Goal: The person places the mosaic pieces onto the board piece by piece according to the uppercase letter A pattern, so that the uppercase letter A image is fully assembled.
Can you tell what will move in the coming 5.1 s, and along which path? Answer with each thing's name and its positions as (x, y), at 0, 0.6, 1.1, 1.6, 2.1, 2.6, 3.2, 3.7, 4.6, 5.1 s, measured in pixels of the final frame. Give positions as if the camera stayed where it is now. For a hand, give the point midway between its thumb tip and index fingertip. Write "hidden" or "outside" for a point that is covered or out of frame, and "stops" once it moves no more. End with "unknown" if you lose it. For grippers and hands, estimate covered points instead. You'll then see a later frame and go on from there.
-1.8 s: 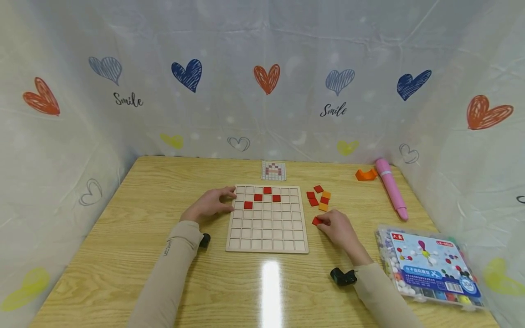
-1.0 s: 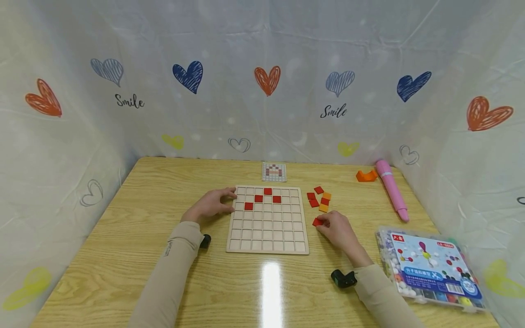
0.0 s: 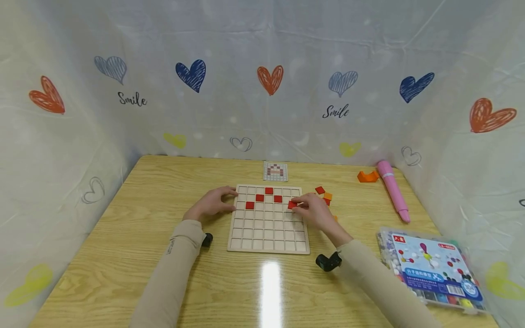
red square mosaic tile: (292, 205) (257, 214) (250, 214) stops
red square mosaic tile: (315, 203) (315, 203) (315, 203) (315, 203) (315, 203) (315, 203) (315, 203) (314, 203) (312, 208) (315, 214)
right hand: (290, 206) (254, 213) (249, 214) (247, 214) (262, 208) (311, 211) (319, 206) (316, 204) (312, 207) (312, 215)

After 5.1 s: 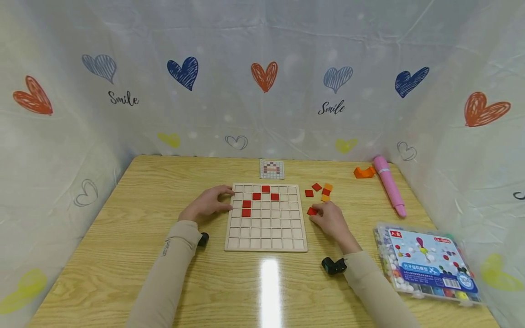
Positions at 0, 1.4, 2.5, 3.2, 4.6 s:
red square mosaic tile: (312, 211) (248, 221) stops
right hand: (309, 213) (247, 220) (245, 220) (309, 198) (307, 197)

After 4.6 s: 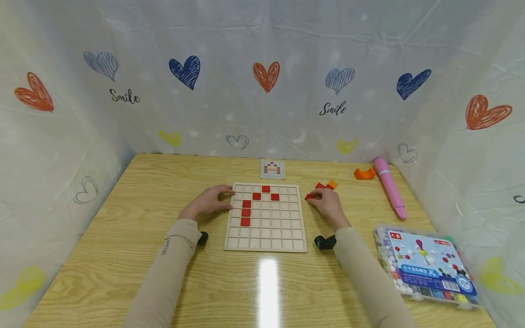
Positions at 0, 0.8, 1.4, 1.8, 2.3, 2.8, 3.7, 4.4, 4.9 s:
red square mosaic tile: (309, 197) (312, 206) (293, 204) (286, 205) stops
right hand: (307, 198) (310, 206) (292, 203) (285, 204) (283, 205) (283, 204) (317, 190) (322, 185) (314, 191)

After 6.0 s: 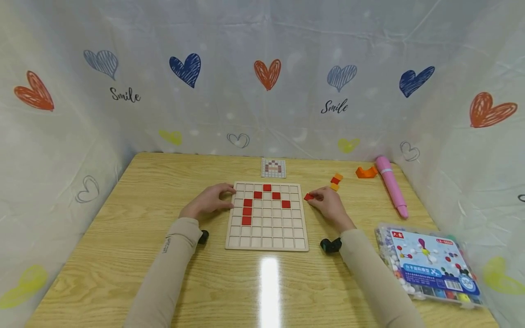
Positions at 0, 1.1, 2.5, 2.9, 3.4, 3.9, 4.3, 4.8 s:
red square mosaic tile: (308, 197) (295, 208) (285, 213) stops
right hand: (307, 198) (294, 208) (285, 213) (291, 204) (317, 190) (332, 185) (339, 179) (333, 178)

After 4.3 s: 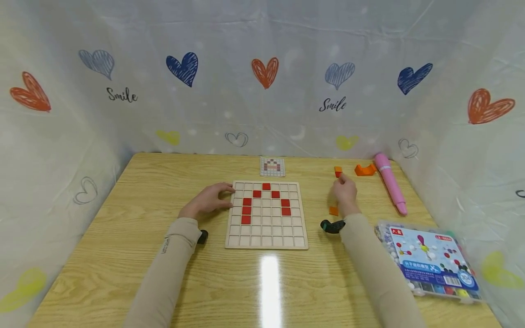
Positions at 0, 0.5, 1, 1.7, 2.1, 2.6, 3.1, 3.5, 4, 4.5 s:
red square mosaic tile: (338, 174) (333, 175) (324, 181) (317, 187) (315, 187) (307, 199) (296, 223) (291, 222) (286, 221) (285, 221)
right hand: (338, 177) (332, 176) (322, 180) (316, 186) (314, 187) (306, 200) (297, 223) (290, 221) (285, 221) (286, 221)

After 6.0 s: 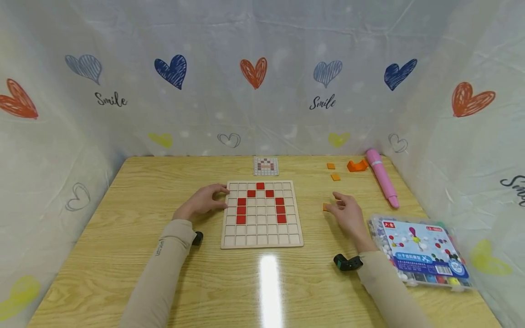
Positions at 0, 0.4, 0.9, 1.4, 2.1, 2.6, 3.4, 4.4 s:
orange square mosaic tile: (326, 207) (327, 206) (321, 205) (319, 205) (303, 199) (276, 204) (252, 210) (251, 210)
right hand: (328, 200) (324, 205) (319, 205) (317, 205) (301, 199) (274, 204) (251, 210) (252, 208)

